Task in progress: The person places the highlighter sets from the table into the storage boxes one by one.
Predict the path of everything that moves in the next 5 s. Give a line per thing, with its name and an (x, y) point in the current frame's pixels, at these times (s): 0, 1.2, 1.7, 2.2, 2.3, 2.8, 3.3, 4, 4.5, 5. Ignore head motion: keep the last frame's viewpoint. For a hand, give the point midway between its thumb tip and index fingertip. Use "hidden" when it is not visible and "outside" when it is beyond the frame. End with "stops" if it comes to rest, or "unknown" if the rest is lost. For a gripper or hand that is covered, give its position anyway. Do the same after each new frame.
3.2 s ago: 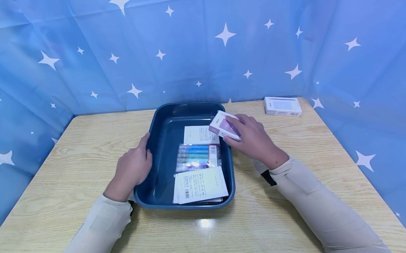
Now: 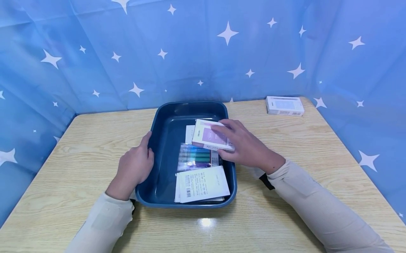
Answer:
white highlighter box with pink-purple panel: (213, 136) (211, 141) (210, 142) (209, 143) (209, 143) (208, 145) (207, 147) (208, 151) (209, 154) (205, 154)
right hand: (221, 139) (217, 145) (216, 146) (215, 147) (215, 147) (214, 149) (213, 151) (215, 152) (216, 154) (214, 158)

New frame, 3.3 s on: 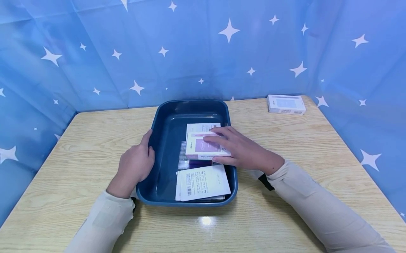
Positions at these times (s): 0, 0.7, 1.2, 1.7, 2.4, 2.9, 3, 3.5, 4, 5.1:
white highlighter box with pink-purple panel: (208, 145) (209, 150) (209, 153) (206, 153) (207, 155) stops
right hand: (213, 150) (216, 151) (216, 153) (214, 157) (217, 160) (217, 161) (217, 160) (217, 160) (227, 144) (263, 116)

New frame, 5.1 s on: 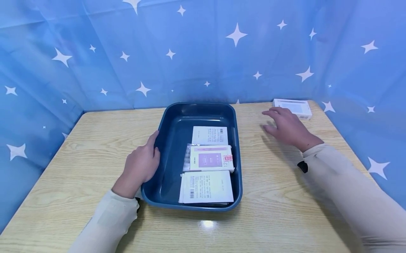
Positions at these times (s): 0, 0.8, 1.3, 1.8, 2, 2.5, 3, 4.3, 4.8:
white highlighter box with pale blue panel: (292, 108) (292, 108) (292, 108) (292, 107) (292, 107) (291, 109) (289, 113) (282, 123) (282, 124)
right hand: (269, 120) (283, 116) (285, 115) (285, 118) (285, 118) (284, 120) (282, 122) (274, 134) (274, 134)

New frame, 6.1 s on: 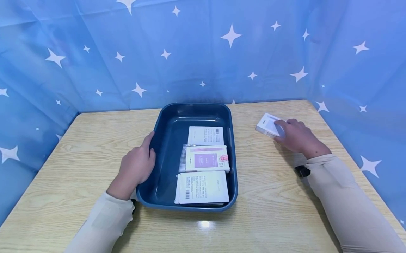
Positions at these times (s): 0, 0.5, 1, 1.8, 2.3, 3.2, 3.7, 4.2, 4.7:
white highlighter box with pale blue panel: (273, 126) (272, 128) (272, 130) (270, 131) (268, 131) (265, 130) (261, 128) (257, 125) (255, 124)
right hand: (281, 130) (280, 131) (278, 132) (275, 132) (274, 131) (271, 130) (267, 128) (264, 126) (263, 126)

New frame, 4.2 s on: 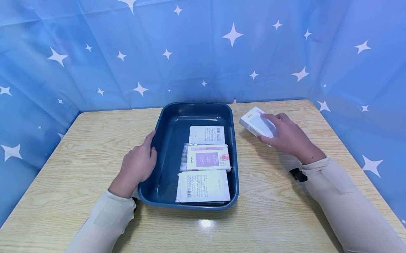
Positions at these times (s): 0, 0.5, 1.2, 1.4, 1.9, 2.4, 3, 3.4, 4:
white highlighter box with pale blue panel: (258, 124) (256, 123) (252, 123) (250, 124) (247, 125) (244, 126) (239, 123) (235, 124) (232, 123)
right hand: (265, 126) (265, 125) (260, 125) (258, 126) (254, 128) (250, 128) (246, 126) (242, 126) (237, 125)

